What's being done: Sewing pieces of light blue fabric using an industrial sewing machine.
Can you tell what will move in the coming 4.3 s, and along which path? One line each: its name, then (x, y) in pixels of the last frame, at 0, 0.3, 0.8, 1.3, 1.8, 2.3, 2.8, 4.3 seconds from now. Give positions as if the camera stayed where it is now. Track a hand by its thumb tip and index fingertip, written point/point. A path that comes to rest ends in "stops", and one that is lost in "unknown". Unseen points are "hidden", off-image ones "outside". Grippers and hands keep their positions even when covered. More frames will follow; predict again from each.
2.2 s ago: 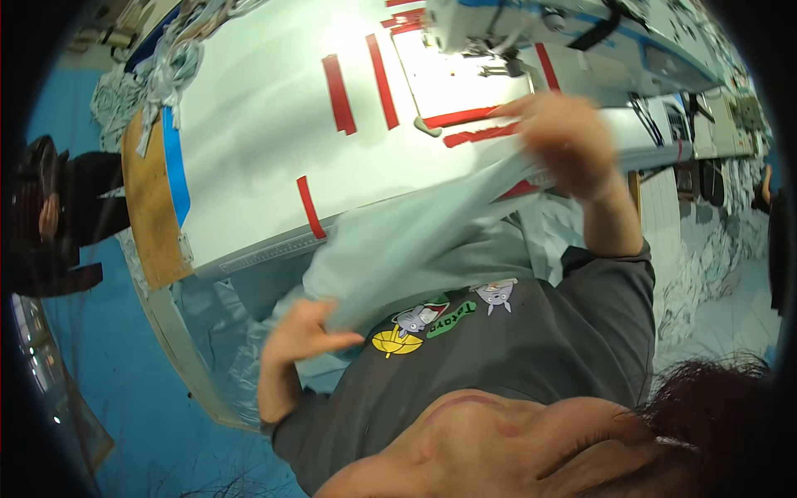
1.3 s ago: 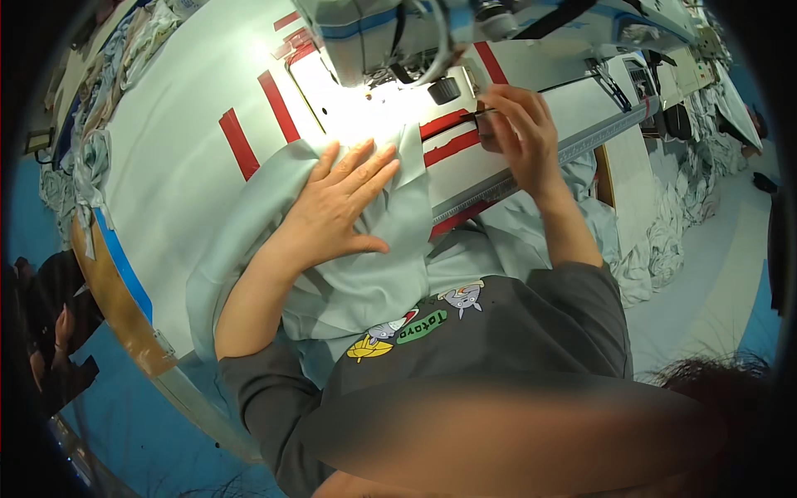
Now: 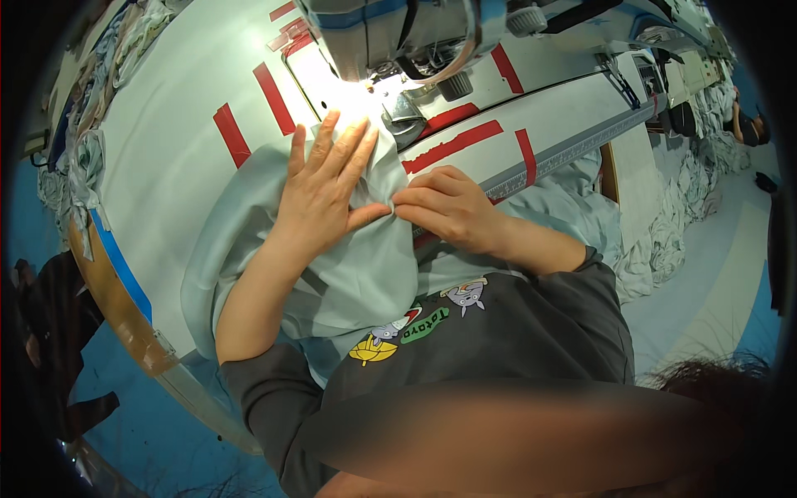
light blue fabric: (330, 261) (337, 257) (358, 251) (376, 254) (376, 251) (386, 254) (379, 236) (371, 230)
left hand: (384, 209)/(372, 133) (389, 221)/(374, 143) (408, 203)/(379, 126) (423, 209)/(401, 128) (420, 233)/(410, 151) (434, 216)/(436, 139) (414, 158)/(422, 149) (387, 160)/(393, 148)
right hand: (422, 223)/(401, 208) (437, 221)/(427, 211) (456, 189)/(453, 182) (469, 182)/(457, 175) (479, 178)/(476, 171) (465, 187)/(462, 177) (445, 128)/(430, 112) (405, 181)/(400, 158)

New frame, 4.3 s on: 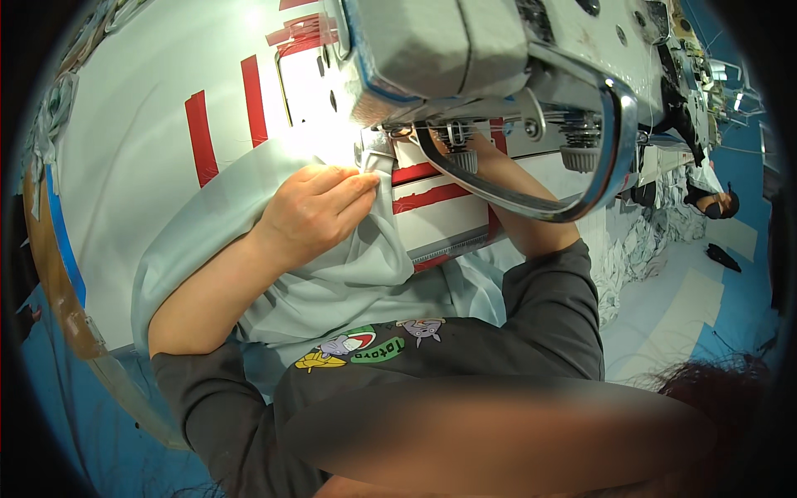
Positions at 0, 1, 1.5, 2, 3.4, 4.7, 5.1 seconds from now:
light blue fabric: (324, 268) (317, 275) (316, 270) (322, 265) (345, 316) (300, 374) (380, 368)
left hand: (354, 198)/(364, 188) (358, 173)/(384, 163) (366, 174)/(365, 178) (365, 170)/(360, 175) (314, 306)/(281, 266) (73, 367)/(65, 343) (137, 251)/(117, 252)
right hand: (367, 222)/(366, 195) (407, 282)/(395, 279) (402, 154)/(390, 130) (396, 153)/(381, 125) (436, 349)/(443, 346) (391, 291)/(393, 270) (630, 324)/(637, 313)

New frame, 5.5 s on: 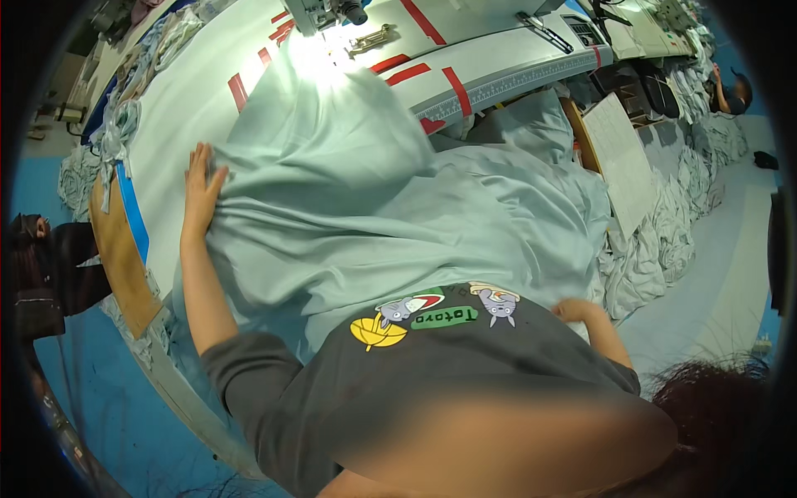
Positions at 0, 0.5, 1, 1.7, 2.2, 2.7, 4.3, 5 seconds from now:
light blue fabric: (367, 205) (349, 208) (357, 209) (354, 220) (338, 180) (346, 175) (321, 192) (325, 182)
left hand: (224, 172)/(205, 144) (232, 200)/(199, 173) (227, 195)/(200, 181) (240, 180)/(195, 170) (220, 131)/(185, 123) (280, 177)/(226, 144) (250, 182)/(210, 155) (240, 186)/(195, 169)
right hand: (557, 315)/(556, 300) (420, 206)/(414, 193) (524, 273)/(522, 262) (534, 316)/(540, 302) (529, 285)/(527, 271) (505, 282)/(509, 273) (501, 281)/(511, 274) (510, 266)/(516, 259)

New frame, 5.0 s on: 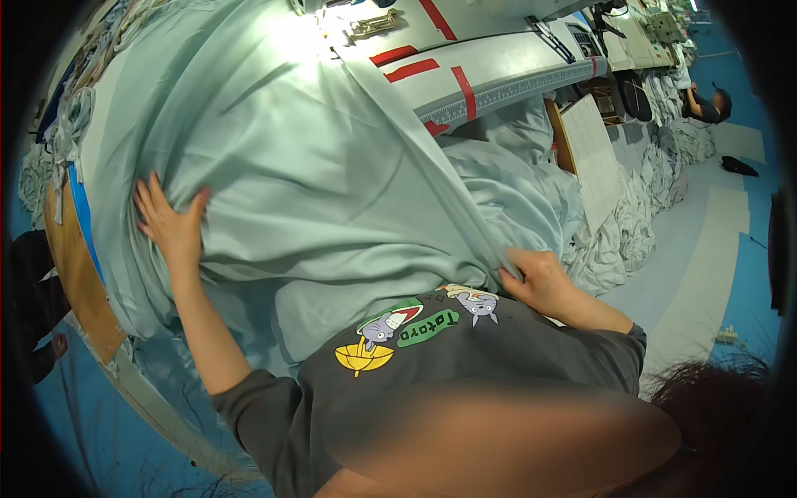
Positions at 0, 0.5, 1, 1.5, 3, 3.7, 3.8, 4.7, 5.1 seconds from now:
light blue fabric: (311, 193) (308, 197) (301, 185) (300, 183) (289, 192) (301, 178) (292, 178) (285, 179) (285, 176)
left hand: (206, 193)/(153, 175) (243, 218)/(178, 187) (188, 149)/(141, 136) (202, 202)/(155, 179) (192, 183)/(147, 170) (251, 189)/(188, 145) (232, 203)/(173, 167) (231, 192)/(177, 160) (209, 160)/(164, 133)
right hand: (504, 279)/(510, 272) (491, 290)/(492, 282) (497, 274)/(506, 266) (490, 276)/(491, 270) (491, 274)/(492, 262) (498, 265)/(505, 252) (498, 262)/(502, 247) (502, 248)/(499, 230) (500, 225)/(493, 219)

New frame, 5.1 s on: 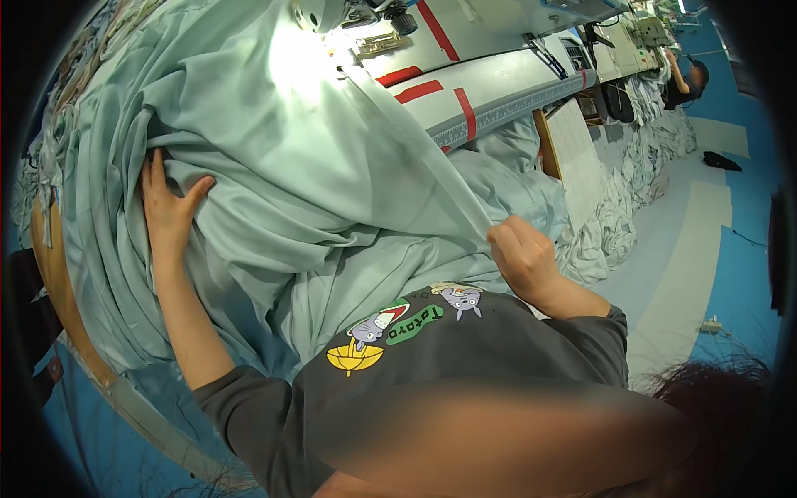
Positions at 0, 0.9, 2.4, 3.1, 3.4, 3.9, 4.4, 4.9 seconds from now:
light blue fabric: (293, 199) (275, 182) (244, 139) (241, 146) (235, 148) (238, 148) (237, 146) (221, 128)
dark thread snips: (547, 59) (547, 59) (530, 35) (424, 71) (357, 71) (352, 74) (355, 71) (314, 131)
metal swing-away hem folder: (345, 60) (358, 49) (458, 61) stops
left hand: (205, 178)/(155, 149) (308, 146)/(272, 90) (353, 154)/(355, 83) (353, 152)/(354, 87) (352, 153)/(353, 89) (353, 155)/(353, 89) (353, 157)/(352, 94) (347, 86)/(317, 94)
right hand: (500, 242)/(495, 238) (394, 76)/(380, 54) (529, 45)/(530, 32) (422, 80)/(419, 65) (372, 87)/(359, 71) (373, 87)/(358, 74) (373, 93)/(363, 72) (331, 154)/(330, 127)

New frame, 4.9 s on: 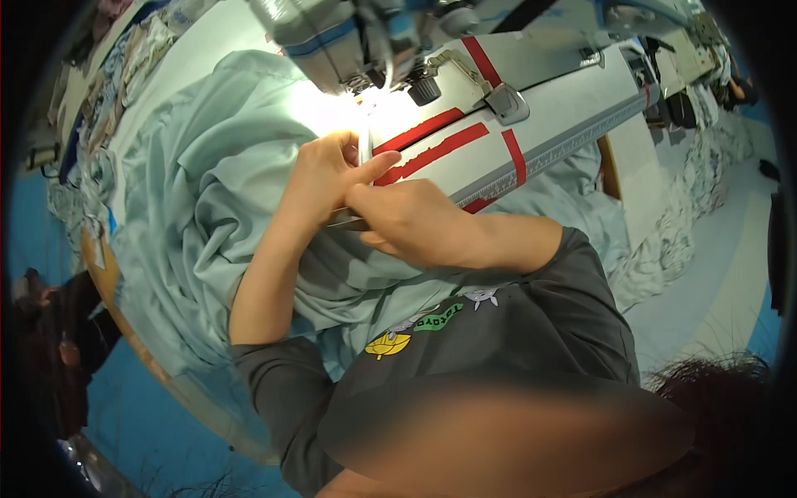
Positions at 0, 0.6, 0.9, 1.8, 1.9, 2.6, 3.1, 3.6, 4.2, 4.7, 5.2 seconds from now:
light blue fabric: (255, 218) (302, 238) (301, 237) (299, 239) (299, 239) (297, 237) (276, 220) (276, 221) (277, 205) (275, 210) (282, 212)
dark thread snips: (349, 222) (402, 156) (393, 145) (386, 143) (386, 143) (452, 118) (532, 80) stops
left hand: (382, 154)/(352, 162) (354, 148)/(358, 161) (355, 146)/(361, 158) (353, 147)/(344, 168) (351, 147)/(346, 167) (356, 146)/(353, 166) (367, 159)/(359, 158) (385, 197)/(375, 131) (380, 194)/(378, 120) (374, 186)/(377, 131) (387, 180)/(394, 158)
right hand: (372, 232)/(366, 211) (395, 168)/(400, 146) (387, 160)/(395, 143) (384, 160)/(394, 142) (383, 160)/(393, 141) (424, 116)/(430, 92) (412, 207)/(414, 181) (437, 160)/(423, 148) (410, 141)/(392, 127) (420, 139)/(435, 136) (429, 193)/(438, 188)

